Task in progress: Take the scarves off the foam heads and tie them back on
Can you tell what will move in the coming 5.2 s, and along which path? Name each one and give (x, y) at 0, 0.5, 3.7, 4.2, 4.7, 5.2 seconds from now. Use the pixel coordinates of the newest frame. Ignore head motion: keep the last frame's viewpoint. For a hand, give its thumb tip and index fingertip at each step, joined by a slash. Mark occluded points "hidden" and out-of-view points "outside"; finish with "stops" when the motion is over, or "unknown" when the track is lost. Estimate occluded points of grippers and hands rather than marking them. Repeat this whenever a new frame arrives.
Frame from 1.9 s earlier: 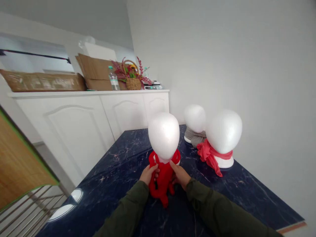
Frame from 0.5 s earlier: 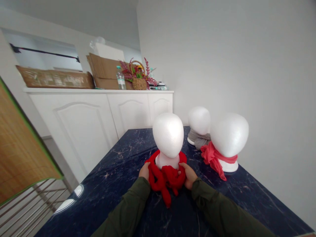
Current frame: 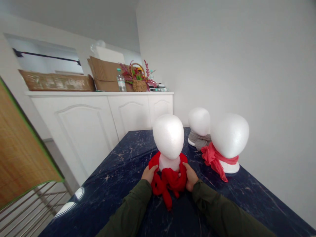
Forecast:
red scarf: (168, 179) (168, 179) (135, 166) (144, 162) (144, 184) (144, 184)
left hand: (158, 165)/(157, 167) (158, 165)/(157, 168) (140, 150)/(138, 147) (143, 145)/(143, 146) (156, 170)/(155, 161) (166, 166)/(160, 154)
right hand: (183, 163)/(179, 169) (181, 164)/(178, 170) (136, 202)/(139, 180) unknown

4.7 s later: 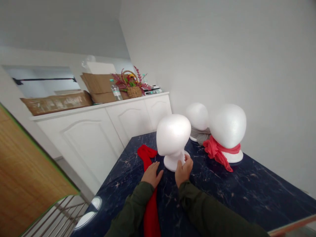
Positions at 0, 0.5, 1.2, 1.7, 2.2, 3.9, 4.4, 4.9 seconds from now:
white foam head: (174, 140) (172, 137) (120, 144) (119, 144) (117, 146) stops
white foam head: (228, 132) (228, 132) (228, 132) (228, 132) (228, 132) hidden (185, 142) (177, 153)
coral pink scarf: (217, 151) (217, 151) (217, 151) (217, 151) (217, 151) hidden (175, 165) (165, 180)
left hand: (162, 171)/(160, 162) (171, 165)/(164, 154) (125, 161)/(114, 167) (127, 163)/(116, 167) (132, 165)/(123, 169) (155, 178)/(157, 175) (171, 181)/(164, 162) (157, 173)/(161, 166)
right hand: (181, 161)/(184, 155) (180, 156)/(181, 150) (172, 159)/(173, 153) (169, 160)/(170, 155) (158, 181)/(156, 179) unknown

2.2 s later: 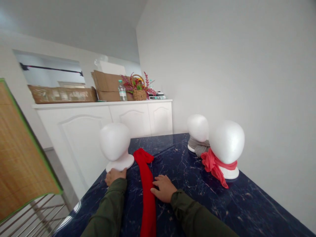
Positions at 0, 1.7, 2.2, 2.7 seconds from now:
white foam head: (227, 148) hidden (185, 151) (176, 162)
coral pink scarf: (213, 165) hidden (172, 174) (159, 189)
left hand: (127, 168)/(117, 171) (150, 185)/(152, 183) (167, 191)/(162, 169) (154, 180)/(158, 173)

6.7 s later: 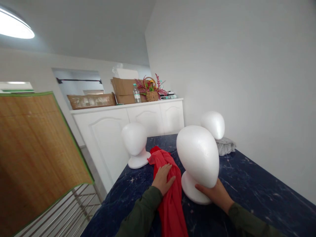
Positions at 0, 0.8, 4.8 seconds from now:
white foam head: hidden (127, 157) (114, 164)
white foam head: (213, 130) (213, 130) (208, 136)
coral pink scarf: (170, 191) (166, 181) (166, 181)
gray scarf: (225, 147) (225, 147) (220, 155)
left hand: (174, 178)/(172, 166) (140, 173)/(139, 166) (191, 184)/(190, 172)

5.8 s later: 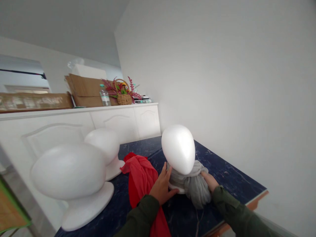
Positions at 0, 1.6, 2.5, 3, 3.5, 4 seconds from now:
white foam head: (178, 157) (180, 161) (180, 161) (181, 159) (190, 151) (206, 137)
gray scarf: (196, 184) (196, 188) (205, 172) (209, 173) (163, 165) hidden
left hand: (176, 191)/(172, 167) (178, 204)/(177, 200) (180, 207)/(177, 178) (169, 186)/(167, 172) (145, 163)/(149, 162) unknown

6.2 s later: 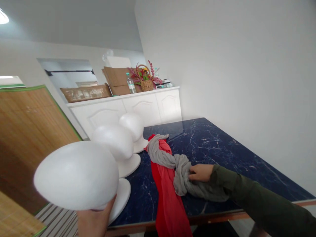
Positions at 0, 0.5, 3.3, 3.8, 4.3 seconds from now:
white foam head: (82, 180) (84, 181) hidden hidden (154, 125)
left hand: (115, 194)/(97, 189) (149, 206)/(142, 188) unknown
right hand: (188, 177)/(191, 177) (183, 160)/(184, 164) (180, 173)/(179, 176) (179, 182)/(173, 175) (188, 162)/(192, 140)

